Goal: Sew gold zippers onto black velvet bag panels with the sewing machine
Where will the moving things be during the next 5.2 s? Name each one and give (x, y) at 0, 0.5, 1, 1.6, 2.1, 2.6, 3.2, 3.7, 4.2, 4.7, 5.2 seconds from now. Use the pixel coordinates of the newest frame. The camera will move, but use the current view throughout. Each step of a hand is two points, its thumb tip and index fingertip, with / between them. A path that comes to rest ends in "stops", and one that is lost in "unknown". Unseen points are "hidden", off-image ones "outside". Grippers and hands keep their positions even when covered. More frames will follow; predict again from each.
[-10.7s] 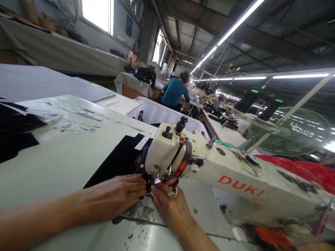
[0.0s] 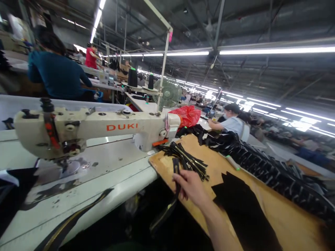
black velvet bag panel: (12, 195) (12, 195) (12, 195) (12, 195) (12, 195) (12, 195) (12, 195) (12, 195) (12, 195) (12, 195) outside
black zipper with gold teeth: (71, 222) (71, 222) (140, 187) (145, 191) (163, 196) (163, 186) (143, 199) (114, 218) (96, 208) (79, 200) (90, 184)
black zipper with gold teeth: (174, 195) (181, 164) (164, 173) (188, 162) (180, 176) (182, 167) (185, 161) hidden hidden hidden hidden
right hand: (172, 173)/(171, 182) (169, 152)/(172, 156) (158, 168)/(160, 178) (181, 148)/(184, 158) (176, 157)/(179, 167) (174, 162)/(181, 173) (178, 143)/(179, 143) (159, 217)/(149, 224) (82, 188)/(97, 198) (72, 174)/(88, 182) (83, 175)/(89, 175)

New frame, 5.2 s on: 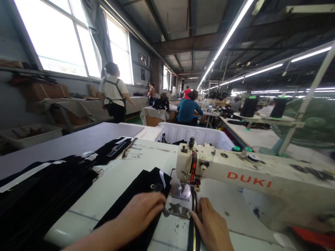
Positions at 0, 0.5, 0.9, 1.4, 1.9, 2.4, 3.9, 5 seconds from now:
black velvet bag panel: (139, 208) (140, 200) (148, 210) (159, 220) (158, 226) (155, 227) (152, 233) (154, 229)
black zipper with gold teeth: (194, 220) (194, 209) (189, 219) (188, 225) (185, 227) (184, 230) (184, 237) (184, 235)
right hand: (193, 208)/(197, 212) (199, 213)/(189, 207) (195, 212)/(185, 201) (190, 216)/(183, 202) (187, 212)/(182, 196) (188, 210)/(182, 197) (184, 217)/(183, 201) (185, 214)/(182, 196)

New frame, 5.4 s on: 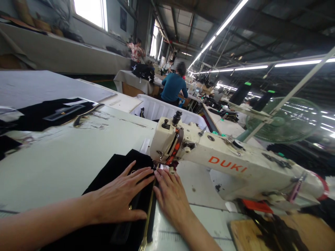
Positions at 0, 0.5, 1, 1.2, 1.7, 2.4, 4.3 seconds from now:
black velvet bag panel: (115, 204) (119, 200) (109, 208) (108, 207) (108, 210) (115, 190) (129, 159)
black zipper with gold teeth: (151, 208) (152, 203) (150, 208) (151, 207) (152, 203) (154, 185) (155, 169)
left hand: (143, 214)/(157, 178) (144, 212)/(158, 175) (145, 212)/(154, 188) outside/(146, 223) outside/(146, 241) outside/(138, 217) (143, 194)/(157, 175)
right hand: (154, 187)/(154, 171) (157, 187)/(155, 173) (159, 196)/(151, 188) (147, 237)/(145, 218) outside/(137, 231) (149, 217)/(140, 212) (169, 165)/(167, 162)

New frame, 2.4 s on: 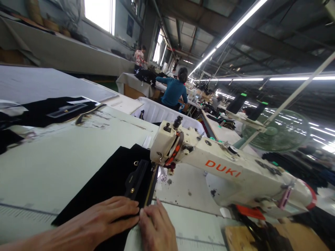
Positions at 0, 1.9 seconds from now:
black velvet bag panel: (113, 190) (128, 160)
black zipper with gold teeth: (151, 187) (153, 170)
left hand: outside/(134, 218) (140, 195)/(155, 177)
right hand: (145, 218)/(136, 212) (167, 167)/(165, 165)

